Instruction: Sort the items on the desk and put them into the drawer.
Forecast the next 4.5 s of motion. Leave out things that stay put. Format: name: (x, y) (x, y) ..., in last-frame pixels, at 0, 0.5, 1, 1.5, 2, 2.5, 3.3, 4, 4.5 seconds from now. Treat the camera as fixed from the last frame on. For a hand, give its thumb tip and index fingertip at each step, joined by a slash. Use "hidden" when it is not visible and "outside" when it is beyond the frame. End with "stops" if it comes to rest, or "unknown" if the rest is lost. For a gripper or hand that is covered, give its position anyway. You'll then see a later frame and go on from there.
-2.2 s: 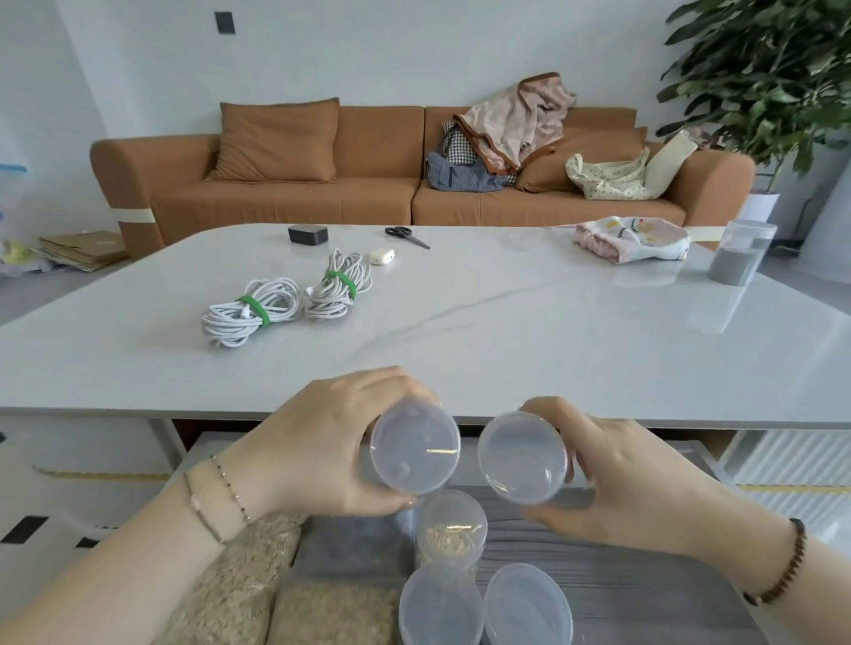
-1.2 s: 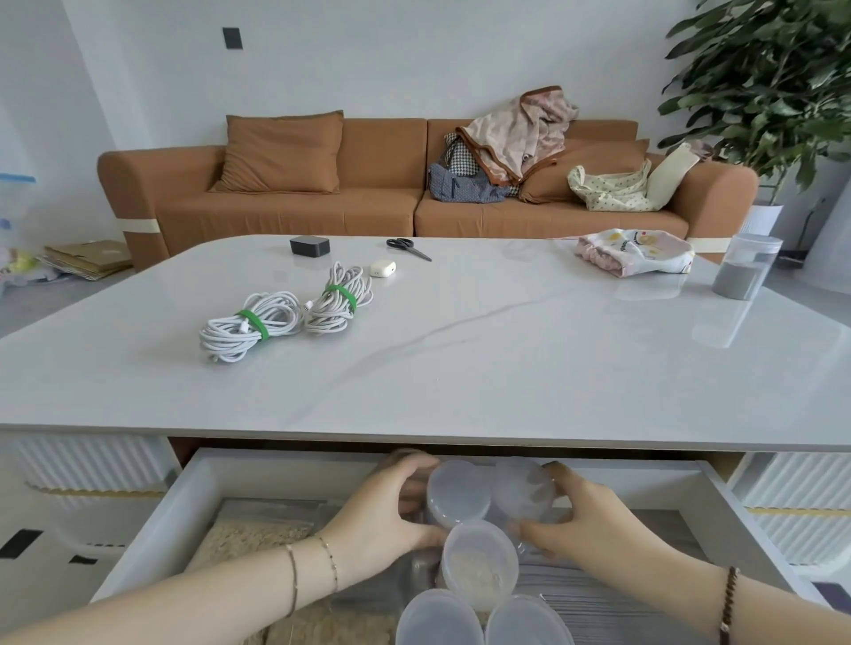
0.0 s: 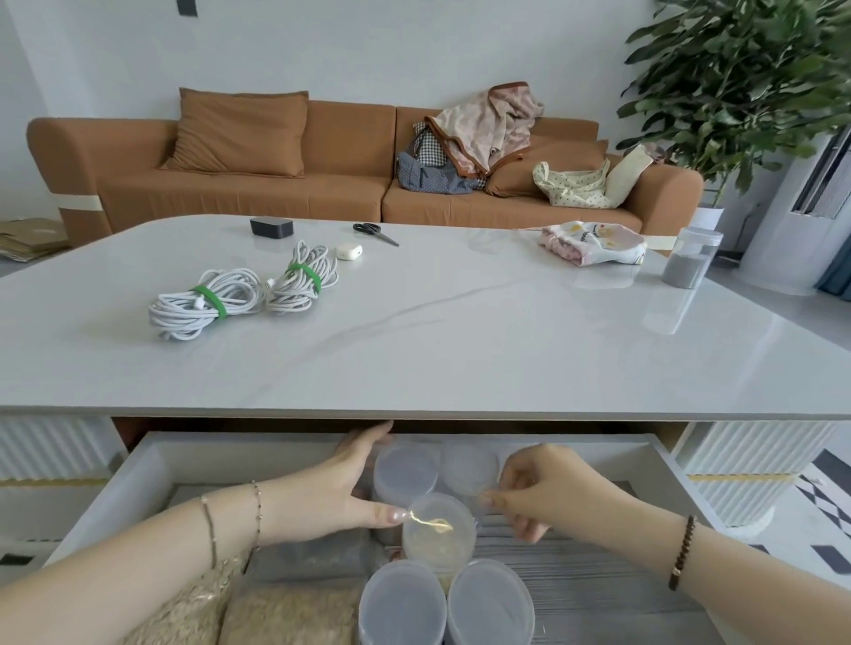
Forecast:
clear plastic jar with lid: (406, 476) (420, 468) stops
clear jar with gray contents: (690, 258) (690, 258) (690, 258) (690, 258) (690, 258) (690, 258) (624, 287) (555, 495) (487, 526)
left hand: (415, 519)/(394, 416) (400, 469)/(414, 448) (412, 483)/(415, 451) (415, 490)/(428, 423) (516, 332)/(517, 346) (573, 282)/(582, 272) (548, 280)/(551, 269) (465, 484)/(482, 466) (401, 516)/(428, 459)
right hand: (478, 513)/(506, 510) (468, 525)/(424, 553) (465, 561)/(464, 586) (593, 316)/(574, 326) (643, 305)/(627, 310) (659, 269)/(704, 266) (609, 302)/(616, 284) (551, 532)/(550, 481) (508, 569)/(508, 534)

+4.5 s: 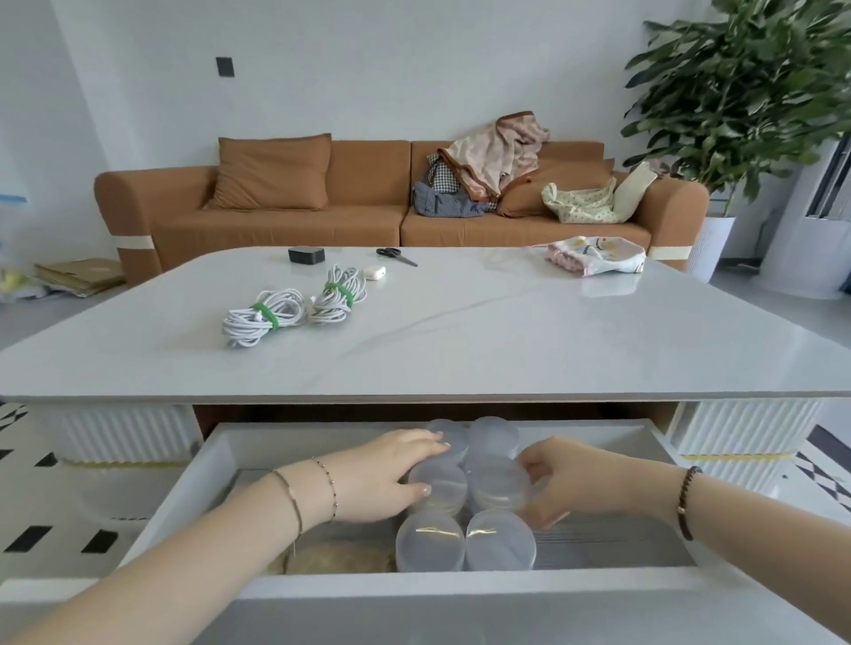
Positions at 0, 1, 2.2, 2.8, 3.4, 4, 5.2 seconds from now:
coiled white cable with green strap: (265, 315) (276, 311) (586, 421) (584, 520) (564, 490) (564, 490) hidden
coiled white cable with green strap: (338, 294) (340, 295) (652, 423) (623, 522) (638, 520) (567, 488) hidden
white drawer with jars and food bags: (432, 519) (432, 519) (432, 519) (432, 519) (432, 519) (442, 509) (437, 451)
left hand: (428, 480)/(449, 437) (269, 324)/(255, 304) (605, 424)/(599, 456) (586, 544)/(553, 549) (587, 476)/(565, 469) (443, 491)/(435, 451) (440, 408)/(404, 375)
right hand: (517, 519)/(518, 497) (324, 331)/(335, 282) (646, 425)/(628, 432) (652, 555)/(598, 528) (640, 487)/(621, 483) (502, 563)/(519, 469) (473, 406)/(502, 385)

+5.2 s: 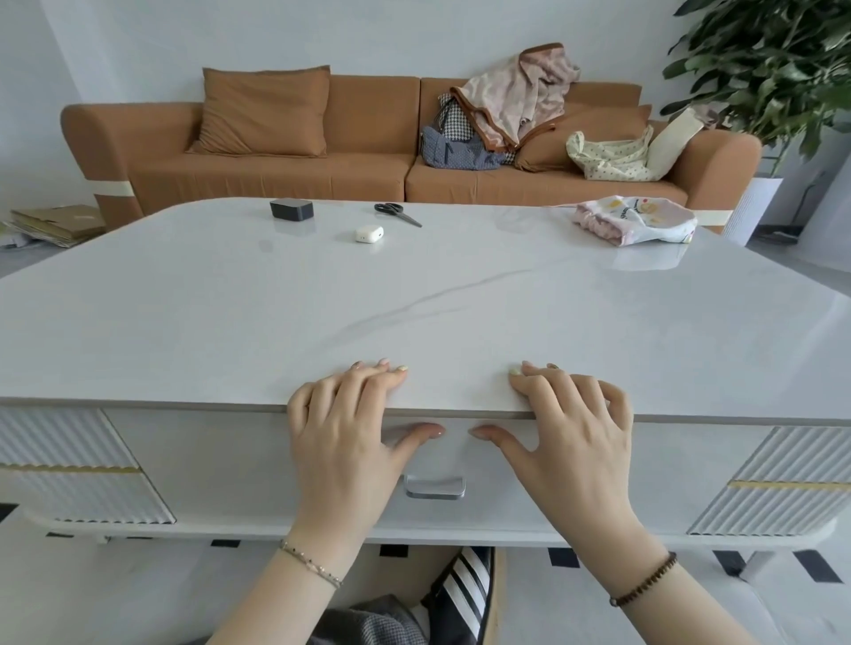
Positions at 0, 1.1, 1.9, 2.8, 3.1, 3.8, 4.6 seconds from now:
left hand: (442, 421)/(396, 376) (419, 274)/(406, 236) outside unknown
right hand: (484, 418)/(523, 392) (437, 253)/(452, 192) outside unknown

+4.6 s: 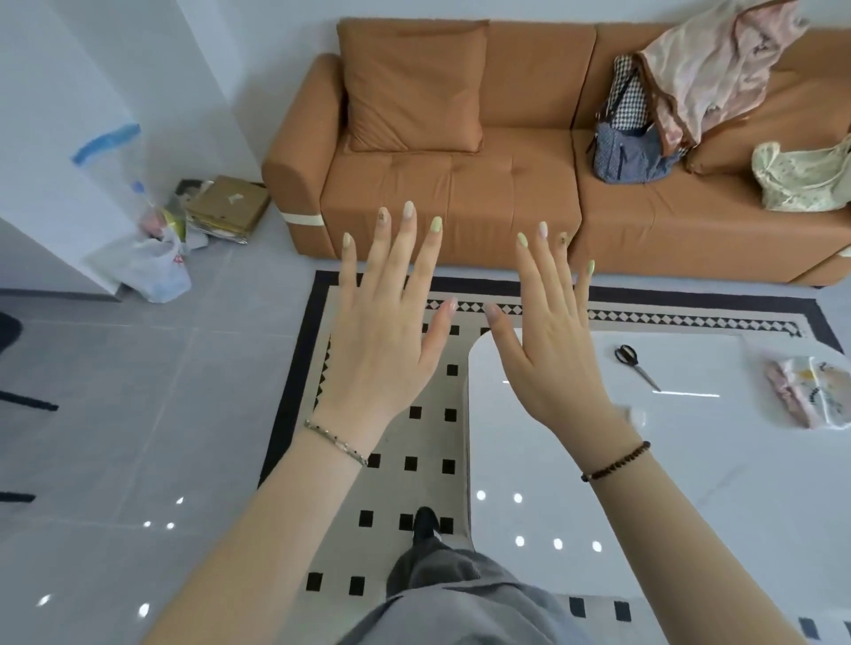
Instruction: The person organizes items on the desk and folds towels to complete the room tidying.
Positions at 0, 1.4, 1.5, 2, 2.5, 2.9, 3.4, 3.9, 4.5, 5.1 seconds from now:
white drawer with gray wood-grain bottom: hidden hidden hidden hidden hidden hidden hidden hidden (622, 378) (628, 337)
left hand: (449, 292)/(426, 222) (554, 12)/outside (575, 4)/outside (695, 35)/(732, 11) (787, 86)/(846, 78) (839, 119)/outside (809, 211)/(840, 235) (702, 282)/(689, 287) (667, 284)/(661, 293) (672, 292)/(668, 305)
right hand: (495, 298)/(529, 238) (573, 24)/(613, 18) (591, 15)/(630, 8) (708, 35)/(751, 36) (787, 82)/(821, 108) (813, 132)/(838, 156) (784, 204)/(780, 229) (676, 278)/(687, 292) (626, 327)/(629, 343) (610, 286)/(614, 294)

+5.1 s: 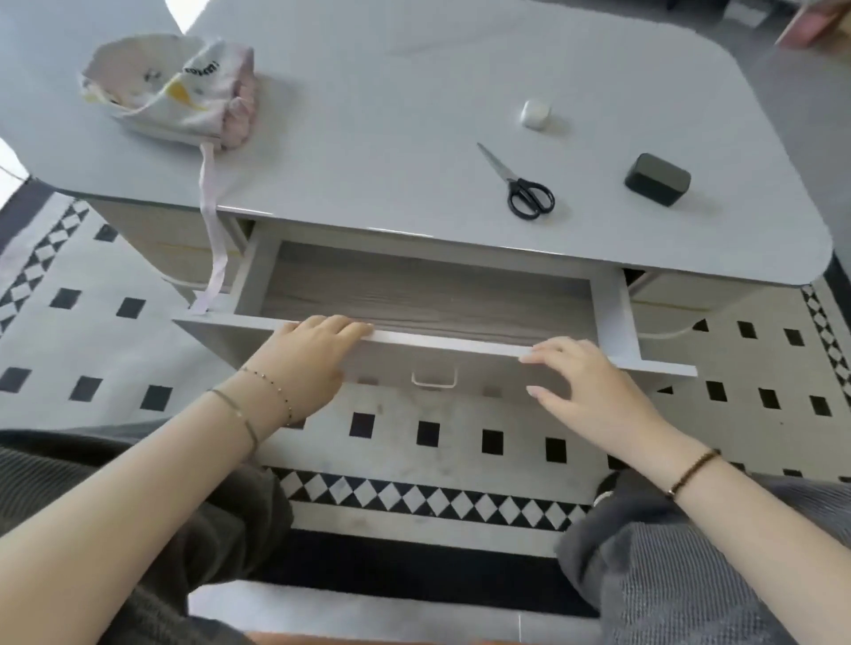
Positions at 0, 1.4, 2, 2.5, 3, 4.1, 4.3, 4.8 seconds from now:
white drawer with gray wood-grain bottom: (432, 326) (429, 344) stops
white and pink printed fabric pouch: (169, 90) (169, 90) (180, 102) (331, 243) (452, 313) (533, 339) (530, 341) (536, 331)
left hand: (343, 358)/(375, 317) (183, 200)/(210, 213) (110, 153)/(143, 150) (254, 192)/(227, 165) (410, 312)/(404, 318) (496, 356)/(496, 307) (487, 367)/(490, 315) (522, 232)/(515, 239)
right hand: (533, 384)/(520, 358) (279, 222)/(268, 219) (224, 154)/(222, 150) (421, 238)/(394, 221) (533, 303)/(500, 293) (554, 377)/(559, 332) (552, 384)/(557, 336) (563, 225)/(557, 232)

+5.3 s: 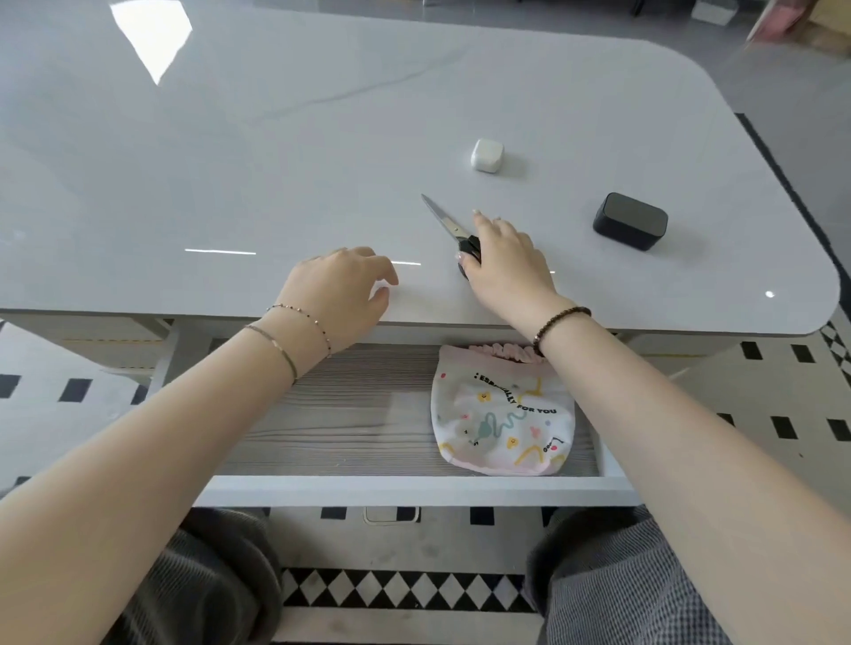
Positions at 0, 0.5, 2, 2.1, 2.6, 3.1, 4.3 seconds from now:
black-handled scissors: (463, 239) (463, 285) (398, 417) (399, 418) (396, 425) stops
small black box: (630, 221) (630, 221) (630, 221) (630, 221) (609, 224) (610, 221) (347, 411)
white earbud case: (487, 156) (487, 156) (487, 156) (487, 156) (487, 156) (489, 153) (265, 402)
left hand: (382, 276)/(396, 275) (400, 302)/(407, 307) (382, 426)/(396, 426) (388, 422)/(397, 421) (417, 285)/(435, 257) (500, 197)/(477, 139) (266, 402)/(263, 381)
right hand: (467, 252)/(477, 220) (443, 291)/(466, 285) (412, 422)/(403, 430) (418, 416)/(407, 429) (595, 232)/(591, 212) (600, 232)/(629, 203) (351, 439)/(357, 397)

